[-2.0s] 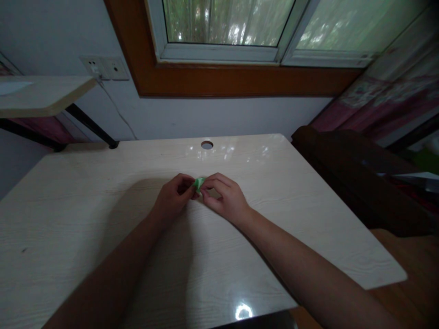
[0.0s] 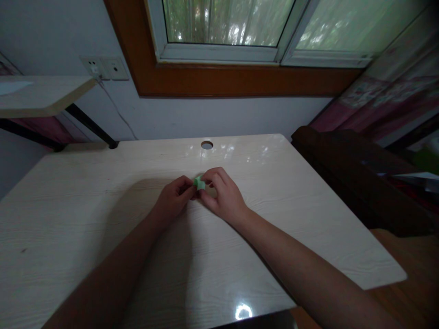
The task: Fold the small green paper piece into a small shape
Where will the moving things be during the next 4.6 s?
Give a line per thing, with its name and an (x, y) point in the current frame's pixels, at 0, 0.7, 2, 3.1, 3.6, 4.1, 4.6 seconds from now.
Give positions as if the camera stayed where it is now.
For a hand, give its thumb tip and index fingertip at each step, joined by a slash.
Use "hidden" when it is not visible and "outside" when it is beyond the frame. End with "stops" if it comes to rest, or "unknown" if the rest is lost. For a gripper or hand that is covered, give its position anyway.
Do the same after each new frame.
right hand: (203, 191)/(201, 184) (203, 188)/(204, 182) (204, 187)/(201, 183) (204, 185)/(203, 183) (208, 181)/(199, 184) (206, 186)/(199, 183) (201, 191)/(200, 179)

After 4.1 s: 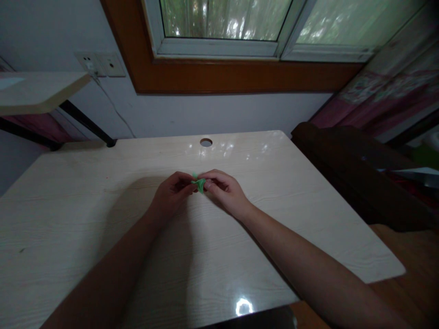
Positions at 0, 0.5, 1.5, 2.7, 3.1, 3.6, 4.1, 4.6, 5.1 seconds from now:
right hand: (205, 184)/(199, 180) (200, 189)/(199, 177) (197, 192)/(199, 178) (198, 190)/(200, 184) (201, 187)/(204, 182) (201, 188)/(203, 184) stops

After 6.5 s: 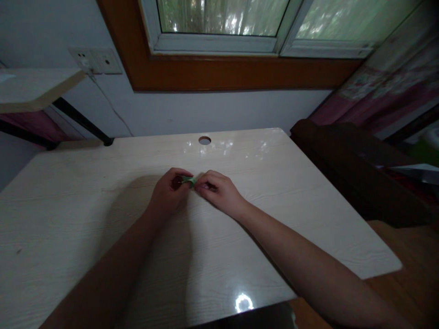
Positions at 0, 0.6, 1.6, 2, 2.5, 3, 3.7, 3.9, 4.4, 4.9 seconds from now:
left hand: (190, 183)/(190, 176) (191, 183)/(192, 177) (197, 191)/(198, 187) (194, 188)/(193, 188) (195, 188)/(191, 179) (194, 187)/(191, 177) (192, 185)/(193, 180) (193, 186)/(193, 180) (194, 188)/(191, 179) (188, 185)/(185, 180)
right hand: (197, 189)/(196, 190) (199, 185)/(199, 181) (205, 178)/(206, 177) (205, 177)/(206, 176) (203, 180)/(202, 177) (201, 183)/(200, 182) (198, 187)/(200, 185) (198, 187)/(200, 178) (196, 187)/(198, 179) (194, 188)/(196, 182)

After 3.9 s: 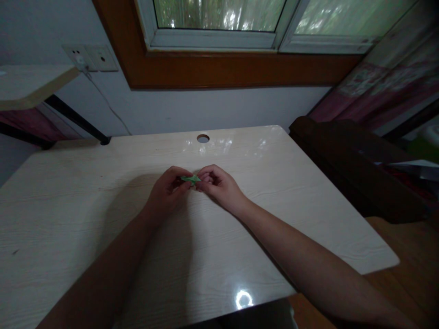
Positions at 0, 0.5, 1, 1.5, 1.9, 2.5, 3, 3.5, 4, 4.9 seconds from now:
left hand: (191, 184)/(191, 178) (192, 187)/(189, 178) (186, 184)/(183, 178) (182, 178)/(186, 176) (188, 181)/(187, 177) (184, 180)/(185, 178) (192, 184)/(189, 179) stops

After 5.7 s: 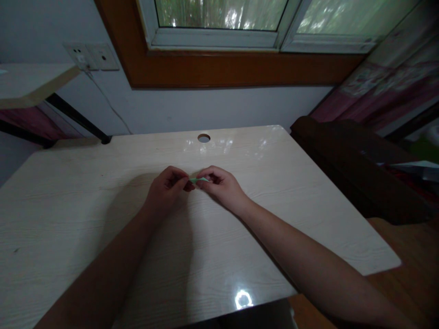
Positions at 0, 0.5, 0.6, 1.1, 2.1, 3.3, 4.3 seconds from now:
left hand: (189, 179)/(186, 179) (195, 184)/(193, 187) (194, 184)/(193, 188) (194, 185)/(195, 190) (191, 181)/(192, 189) (193, 185)/(191, 183) (193, 184)/(188, 183)

